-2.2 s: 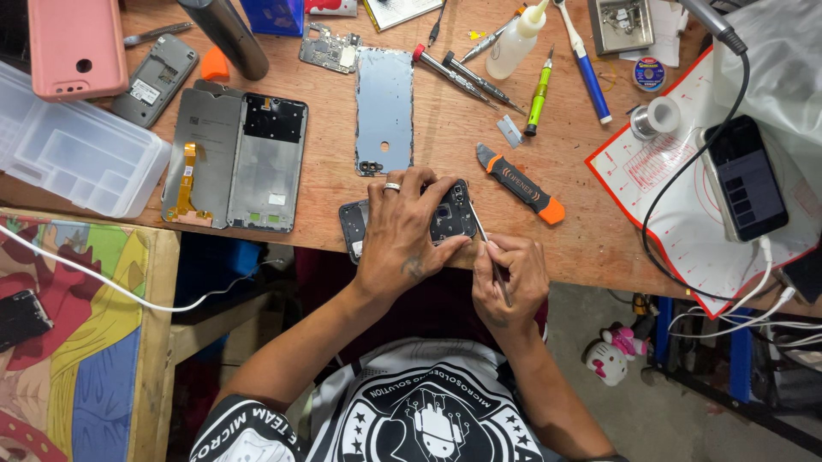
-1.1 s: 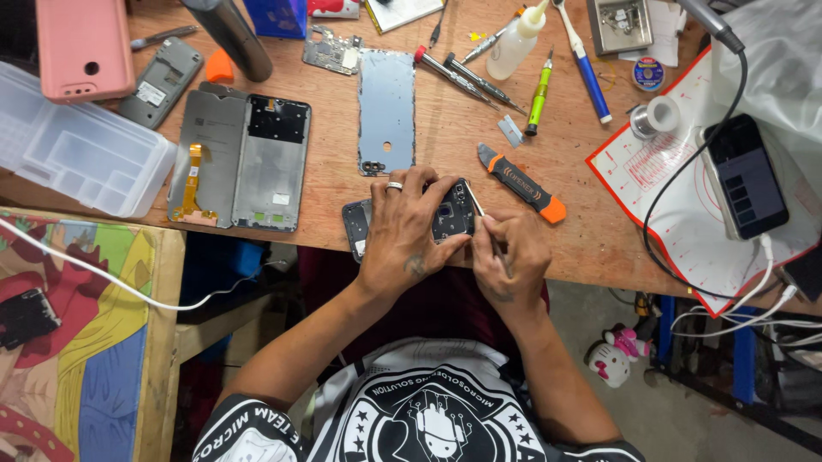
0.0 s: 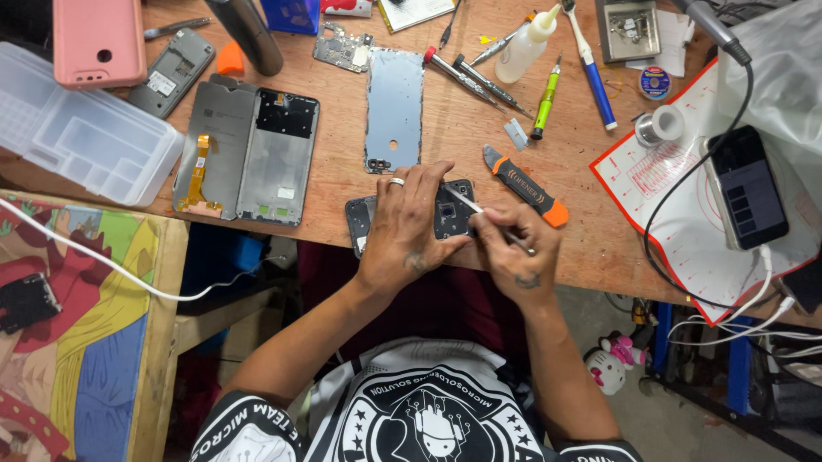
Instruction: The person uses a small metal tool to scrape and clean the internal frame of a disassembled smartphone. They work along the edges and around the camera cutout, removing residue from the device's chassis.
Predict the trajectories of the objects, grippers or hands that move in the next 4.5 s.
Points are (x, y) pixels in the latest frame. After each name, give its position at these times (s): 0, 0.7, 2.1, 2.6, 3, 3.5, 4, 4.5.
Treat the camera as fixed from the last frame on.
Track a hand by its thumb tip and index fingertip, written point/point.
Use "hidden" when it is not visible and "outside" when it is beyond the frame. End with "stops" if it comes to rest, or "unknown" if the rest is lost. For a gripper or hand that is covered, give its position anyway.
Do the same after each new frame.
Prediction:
thin metal scraping tool: (489, 219) (516, 220) (478, 226) (489, 232) (479, 226) (474, 223) (480, 227) (476, 221)
left hand: (468, 249)/(446, 161) (459, 246)/(435, 179) (435, 227)/(427, 190) (435, 227)/(426, 187) (435, 228)/(424, 187) (432, 228)/(422, 187) (435, 230)/(413, 180) (436, 229)/(411, 181)
right hand: (481, 219)/(487, 216) (507, 223)/(516, 218) (491, 243)/(479, 223) (493, 245)/(487, 227) (489, 244)/(480, 225) (479, 242)/(472, 220) (485, 241)/(478, 221) (483, 237)/(470, 218)

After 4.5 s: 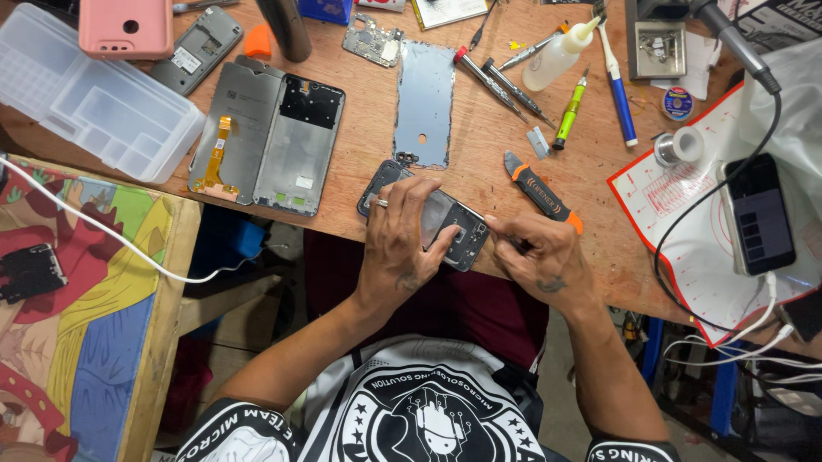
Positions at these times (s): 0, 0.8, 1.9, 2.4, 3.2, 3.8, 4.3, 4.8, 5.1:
dark smartphone chassis: (424, 216) (425, 217) (425, 223) (428, 239) (410, 218) stops
thin metal scraping tool: (495, 225) (500, 230) (437, 186) (478, 218) (508, 242) (497, 236) (491, 220) (480, 209) (483, 214)
left hand: (455, 230)/(437, 179) (421, 224)/(388, 184) (421, 228)/(382, 163) (467, 251)/(410, 179) (451, 238)/(454, 191) (450, 238)/(455, 187) (452, 239)/(442, 169) (453, 242)/(443, 172) (456, 245)/(446, 171)
right hand: (500, 241)/(489, 221) (489, 235)/(482, 215) (439, 198)/(428, 173) (477, 230)/(468, 193) (509, 255)/(497, 219) (496, 253)/(489, 216) (489, 227)/(479, 193) (477, 218)/(470, 189) (484, 227)/(476, 193)

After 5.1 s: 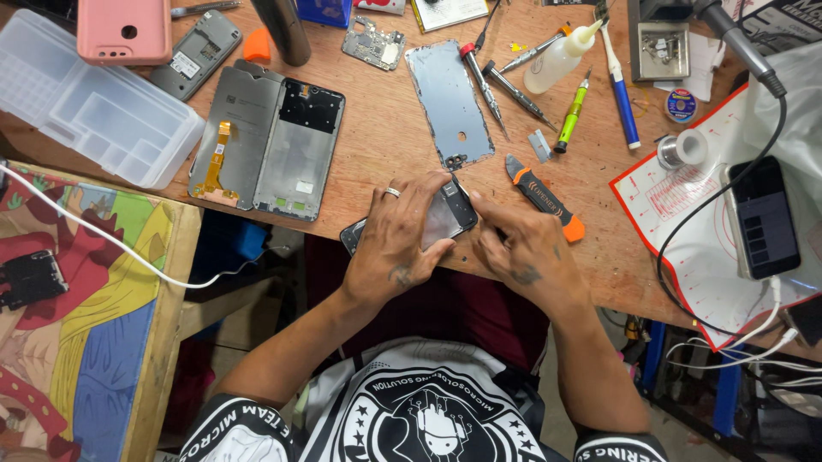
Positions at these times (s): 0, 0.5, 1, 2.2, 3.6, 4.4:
thin metal scraping tool: (482, 216) (501, 255) (499, 251) (490, 231) (479, 216) (474, 217)
right hand: (482, 228)/(474, 195) (500, 270)/(490, 226) (496, 268)/(488, 227) (485, 242)/(473, 203) (480, 230)/(471, 196) (472, 227)/(466, 194)

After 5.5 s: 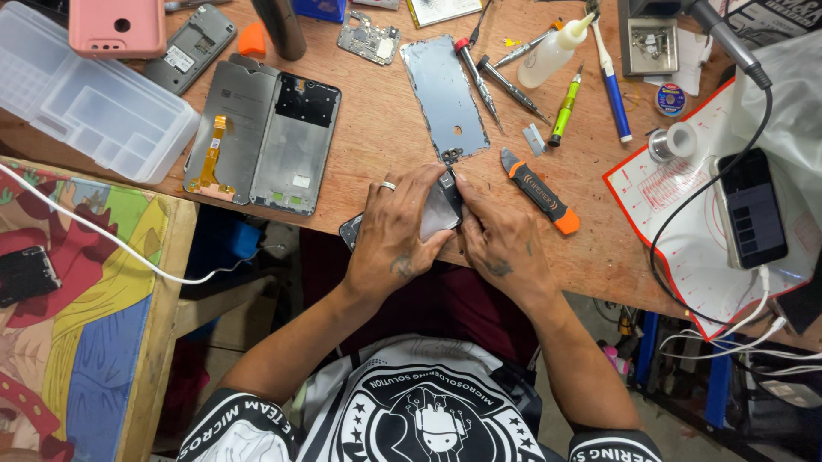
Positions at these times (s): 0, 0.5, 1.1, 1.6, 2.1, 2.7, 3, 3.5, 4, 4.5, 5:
thin metal scraping tool: (465, 209) (473, 208) (473, 208) (468, 206) (474, 208) (490, 204) (499, 201) (483, 214) (500, 208) (487, 215) (483, 204)
left hand: (451, 238)/(439, 166) (451, 237)/(439, 164) (453, 238)/(440, 165) (451, 238)/(440, 165) (454, 239)/(439, 163) (457, 239)/(441, 161) (464, 212)/(452, 163) (461, 162)/(451, 168) (455, 182)/(425, 144) (467, 243)/(444, 173) (467, 243)/(442, 175)
right hand: (462, 211)/(455, 174) (471, 218)/(464, 184) (473, 219)/(465, 182) (471, 213)/(459, 180) (476, 220)/(464, 183) (483, 210)/(485, 177) (496, 206)/(499, 198) (477, 219)/(479, 205) (494, 217)/(495, 190) (487, 228)/(479, 193) (482, 218)/(470, 184)

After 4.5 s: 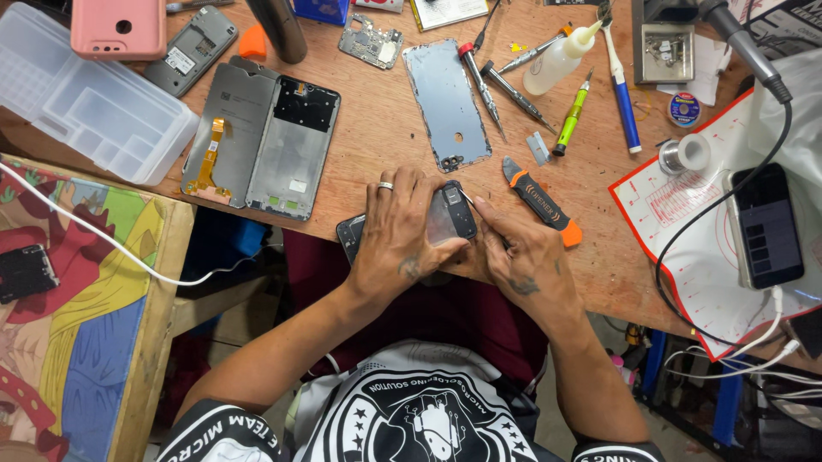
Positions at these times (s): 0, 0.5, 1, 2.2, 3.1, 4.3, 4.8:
dark smartphone chassis: (406, 226) (407, 226) (405, 223) (401, 222) (402, 222) (397, 221) (391, 211)
left hand: (465, 248)/(442, 177) (465, 248)/(441, 179) (471, 256)/(445, 184) (466, 252)/(439, 180) (459, 260)/(441, 184) (450, 260)/(445, 185) (434, 208)/(430, 194)
right hand: (485, 233)/(478, 197) (480, 222)/(469, 188) (494, 233)/(478, 196) (481, 225)/(470, 187) (488, 221)/(459, 188) (485, 225)/(472, 196) (494, 233)/(476, 210)

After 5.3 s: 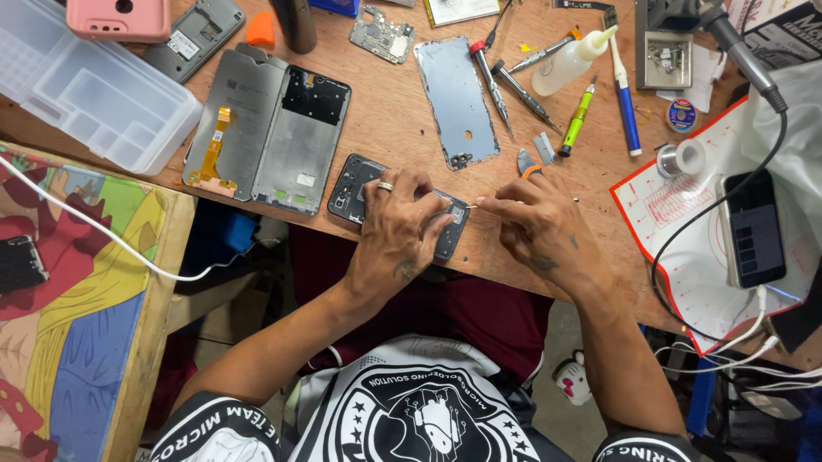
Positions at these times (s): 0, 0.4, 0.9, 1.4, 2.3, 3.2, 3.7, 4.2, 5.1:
left hand: (451, 218)/(446, 208) (451, 217)/(446, 207) (452, 219)/(446, 206) (453, 220)/(446, 207) (453, 220)/(447, 207) (451, 220)/(444, 209) (455, 226)/(437, 194) (457, 226)/(436, 188) (451, 220)/(421, 183)
right hand: (509, 228)/(479, 201) (497, 223)/(495, 203) (487, 223)/(497, 205) (490, 221)/(492, 207) (482, 220)/(488, 211) (492, 211)/(495, 195) (491, 220)/(488, 209) (481, 214)/(477, 204) (488, 228)/(472, 206)

